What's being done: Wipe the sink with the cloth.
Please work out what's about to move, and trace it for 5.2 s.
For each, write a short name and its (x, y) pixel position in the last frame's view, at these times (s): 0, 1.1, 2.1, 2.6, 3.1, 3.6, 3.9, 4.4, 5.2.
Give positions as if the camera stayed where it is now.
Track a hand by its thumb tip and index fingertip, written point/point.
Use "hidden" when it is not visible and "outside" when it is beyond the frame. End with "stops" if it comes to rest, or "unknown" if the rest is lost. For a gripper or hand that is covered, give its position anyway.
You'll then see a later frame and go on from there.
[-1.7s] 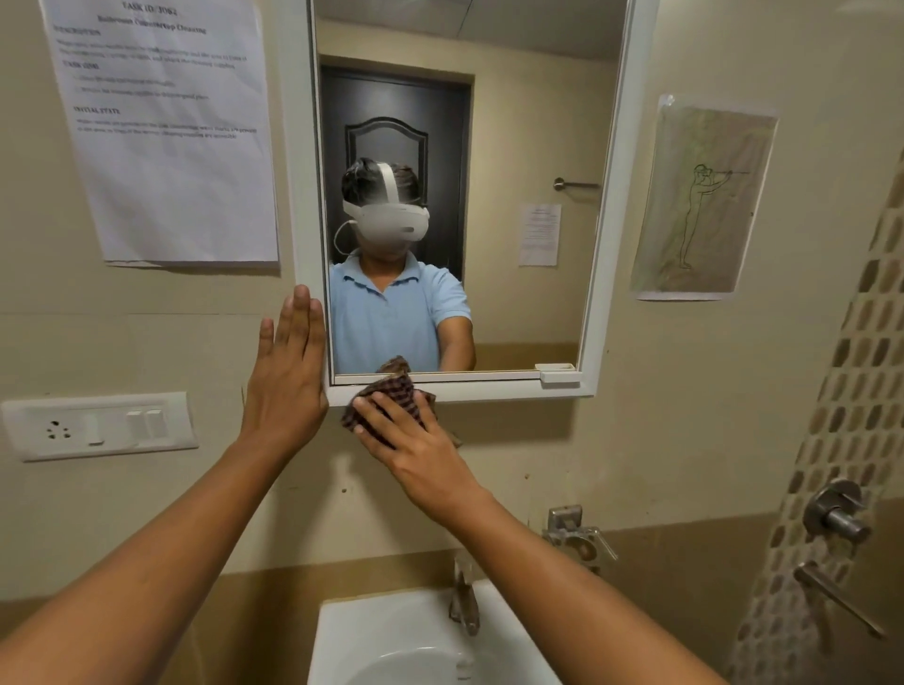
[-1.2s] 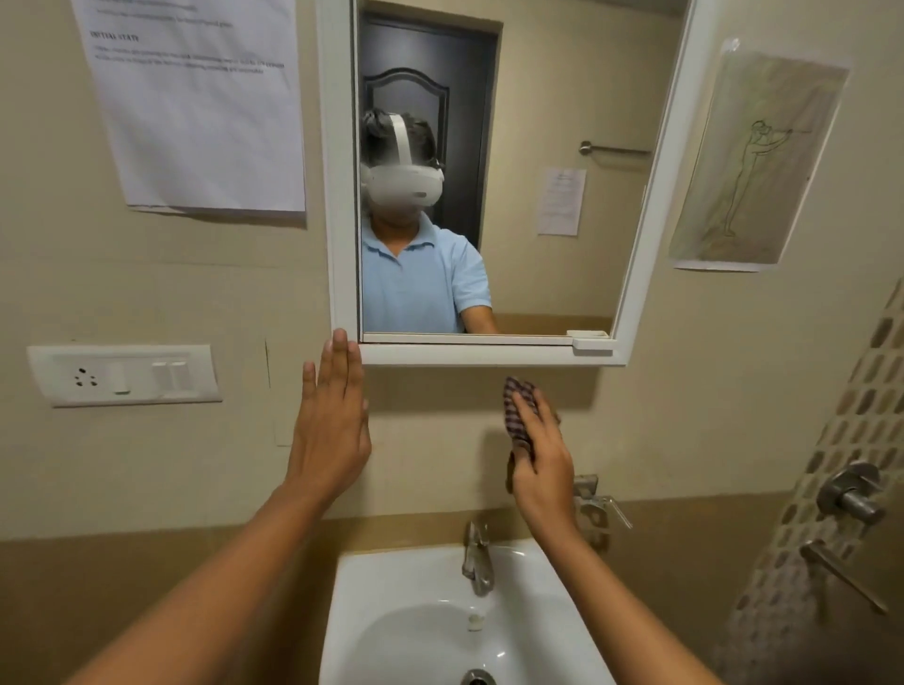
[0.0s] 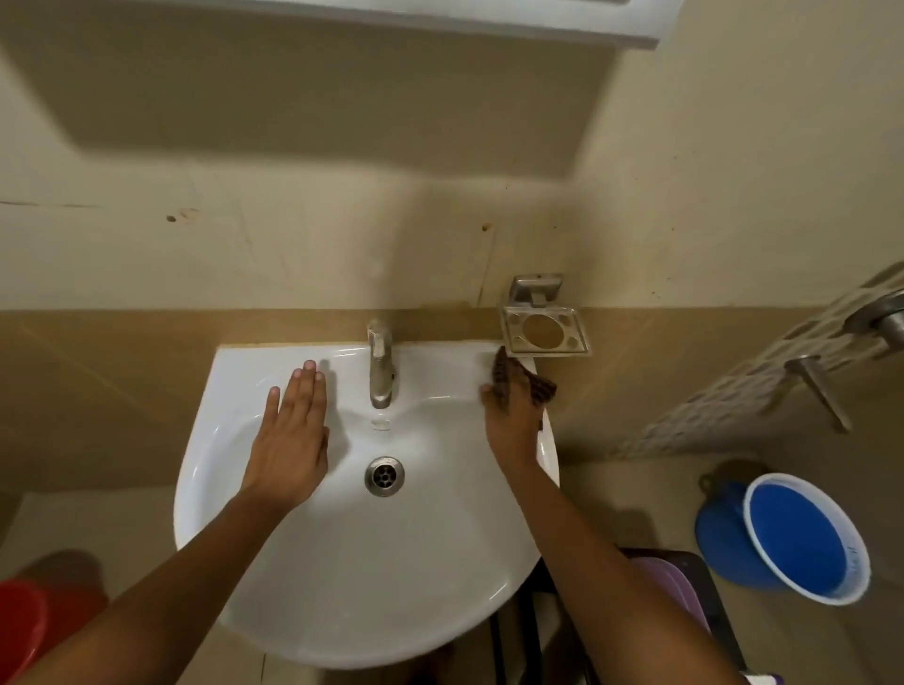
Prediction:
dark checkered cloth: (521, 379) (474, 364) (428, 386) (313, 379) (321, 372) (285, 370) (252, 379) (206, 489) (372, 616)
left hand: (318, 428)/(315, 374) (322, 405)/(284, 369) (257, 408)/(252, 373) (245, 417)/(246, 374) (225, 418)/(220, 373) (205, 426)/(215, 384) (192, 431)/(201, 395) (145, 473)/(160, 436) (207, 585)/(205, 534)
right hand: (484, 380)/(498, 364) (456, 388)/(466, 348) (399, 412)/(404, 379) (286, 410)/(297, 372) (292, 377)/(319, 349) (249, 383)/(272, 348) (210, 400)/(229, 362) (174, 537)/(182, 477) (354, 665)/(383, 607)

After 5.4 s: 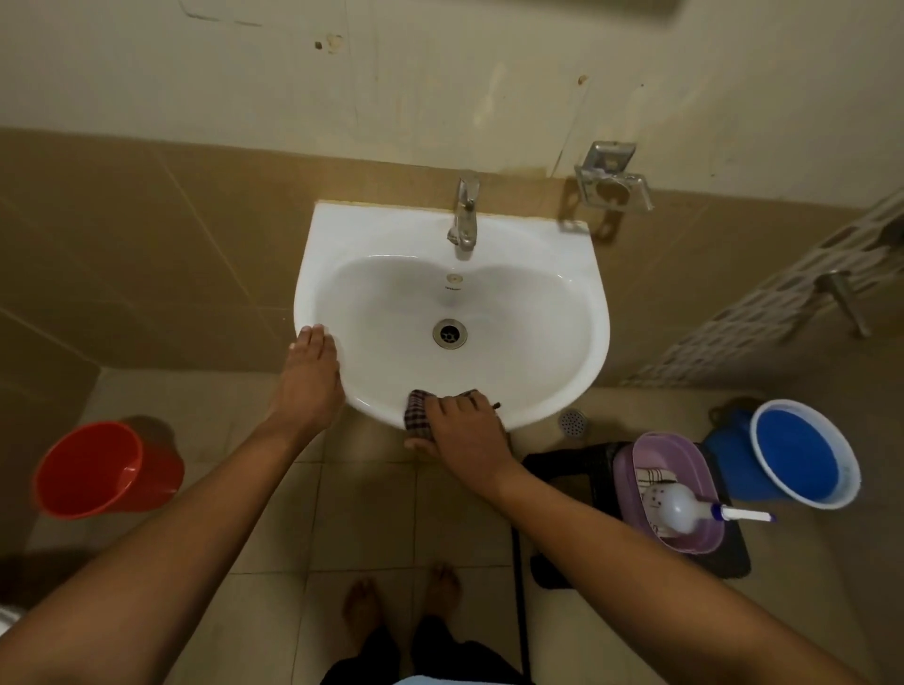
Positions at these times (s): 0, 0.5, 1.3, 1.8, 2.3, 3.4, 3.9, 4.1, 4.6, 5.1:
dark checkered cloth: (432, 412) (490, 408) (582, 289) (515, 247) (540, 332) (483, 359) (432, 334) (411, 324) (358, 298) (453, 326)
left hand: (330, 368)/(322, 333) (325, 363)/(316, 343) (332, 337)/(322, 296) (334, 332)/(324, 279) (335, 311)/(331, 262) (327, 314)/(330, 266) (325, 314)/(329, 267) (328, 312)/(331, 265) (334, 288)/(335, 259) (313, 306)/(333, 266)
right hand: (409, 438)/(439, 409) (469, 410)/(483, 410) (564, 316)/(577, 270) (509, 282)/(495, 246) (512, 351)/(520, 329) (485, 376)/(470, 348) unknown

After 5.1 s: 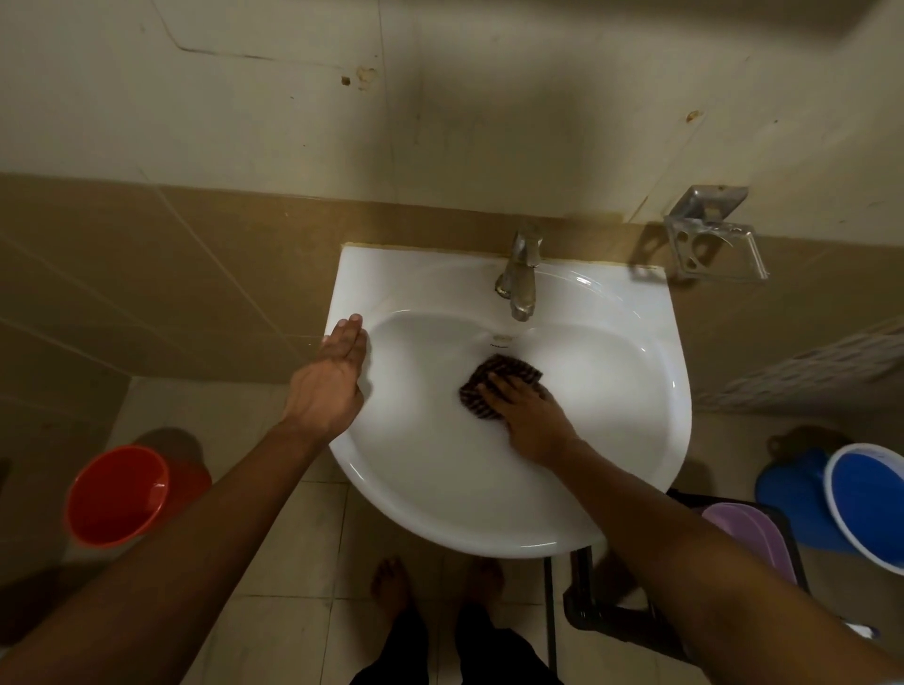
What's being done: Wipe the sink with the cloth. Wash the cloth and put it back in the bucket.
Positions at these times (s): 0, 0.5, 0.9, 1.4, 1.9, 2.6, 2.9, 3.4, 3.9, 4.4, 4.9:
dark checkered cloth: (497, 386) (455, 447) (428, 474) (542, 195) (514, 291) (517, 291) (531, 374) (514, 378) (557, 371) (746, 445) outside
left hand: (339, 381)/(362, 329) (339, 383)/(361, 328) (345, 381)/(360, 323) (378, 365)/(364, 318) (370, 369)/(361, 318) (368, 373)/(362, 321) (376, 377)/(369, 327) (507, 329)/(524, 346) (585, 336)/(578, 339) (775, 440)/(791, 425) outside
right hand: (514, 436)/(485, 395) (456, 457)/(463, 450) (432, 486)/(432, 475) (552, 207)/(542, 174) (533, 305)/(511, 272) (526, 319)/(510, 292) (538, 366)/(519, 346) (516, 377)/(513, 342) (656, 340)/(588, 339) (832, 449)/(803, 429) outside

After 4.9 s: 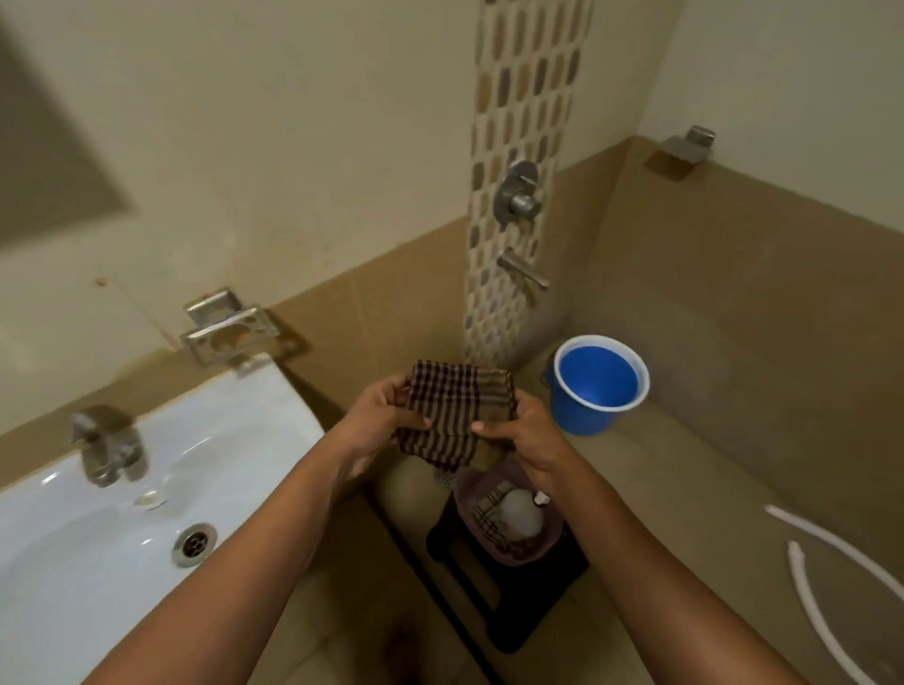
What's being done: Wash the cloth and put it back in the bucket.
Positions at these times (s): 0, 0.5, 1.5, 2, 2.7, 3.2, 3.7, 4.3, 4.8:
dark checkered cloth: (455, 412) (538, 404) (517, 469) (501, 470) (491, 470) (486, 475) (484, 476) (484, 476) hidden
cream plaid cloth: (493, 518) (493, 518) (493, 518) (493, 518) (493, 518) (493, 518) (493, 518) (512, 519) (493, 484)
white spray bottle with blue nozzle: (524, 510) (524, 510) (524, 510) (524, 510) (524, 510) (529, 506) (549, 505) (559, 516) (539, 509)
left hand: (426, 430)/(436, 389) (531, 419)/(555, 399) (510, 469)/(521, 458) (489, 476)/(490, 467) (482, 487)/(488, 478) (491, 499)/(488, 497) (490, 504)/(490, 501) (511, 516)/(506, 512) (489, 481)/(489, 471)
right hand: (467, 431)/(474, 395) (534, 386)/(525, 391) (534, 464)/(534, 467) (533, 511)/(538, 515) (533, 515)/(543, 516) (519, 499)/(546, 496) (540, 496)/(560, 492) (551, 511)/(573, 508) (530, 508)/(550, 503)

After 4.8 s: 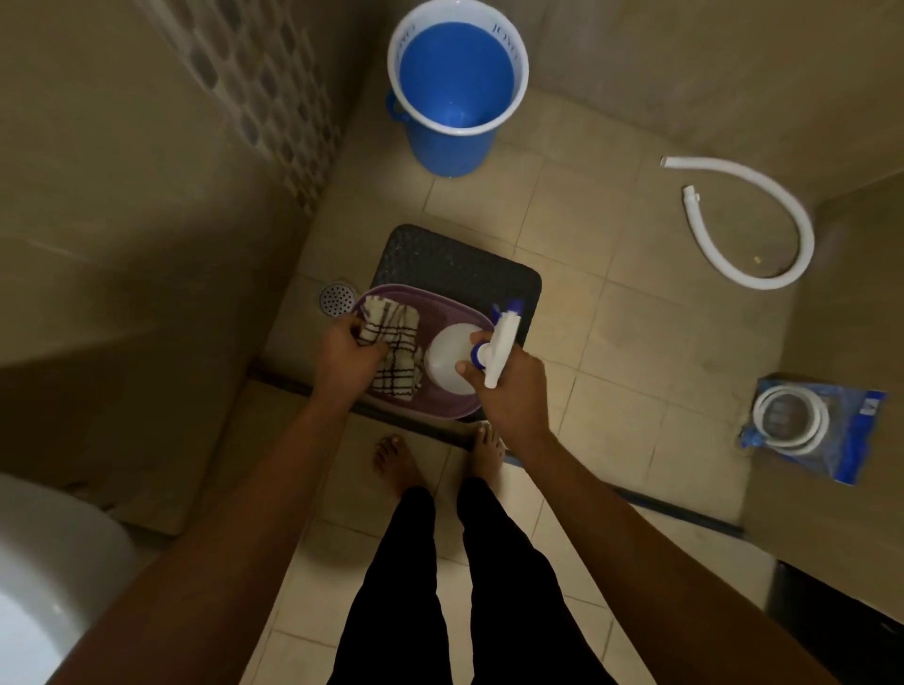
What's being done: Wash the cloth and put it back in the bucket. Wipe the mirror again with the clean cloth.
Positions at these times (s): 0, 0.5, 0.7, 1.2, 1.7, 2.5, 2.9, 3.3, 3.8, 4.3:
cream plaid cloth: (391, 346) (375, 354) (374, 352) (343, 371) (237, 510) hidden hidden hidden hidden hidden
white spray bottle with blue nozzle: (469, 354) (448, 355) (447, 356) (452, 362) (452, 362) (452, 362) (452, 362) hidden hidden hidden
left hand: (384, 346)/(378, 329) (372, 357)/(364, 341) (372, 355)/(363, 338) (359, 350)/(348, 328) (327, 401)/(327, 335) outside/(68, 645) unknown
right hand: (458, 365)/(479, 338) (441, 360)/(459, 339) (441, 362)/(459, 340) (411, 322)/(443, 300) (384, 330)/(338, 343) (148, 676)/(128, 556) unknown

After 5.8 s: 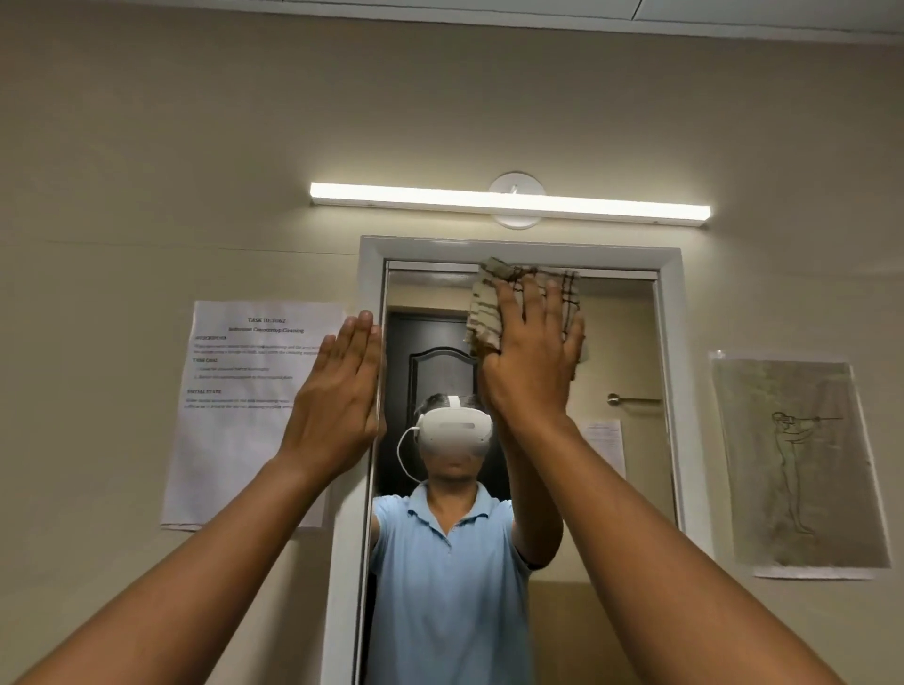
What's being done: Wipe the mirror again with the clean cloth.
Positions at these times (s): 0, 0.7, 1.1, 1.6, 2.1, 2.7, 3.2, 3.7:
cream plaid cloth: (525, 306) (425, 332) (435, 397) (580, 322) (632, 457) (563, 351) (492, 427) (447, 327)
left hand: (370, 395)/(374, 326) (379, 387)/(373, 331) (385, 400)/(368, 341) (370, 414)/(368, 341) (371, 424)/(368, 347) (364, 425)/(366, 351) (364, 427)/(366, 352) (355, 428)/(361, 358)
right hand: (487, 342)/(505, 277) (391, 369)/(397, 307) (405, 443)/(403, 378) (546, 360)/(559, 294) (586, 490)/(619, 427) (516, 378)/(539, 327) (461, 469)/(463, 413) (405, 350)/(414, 300)

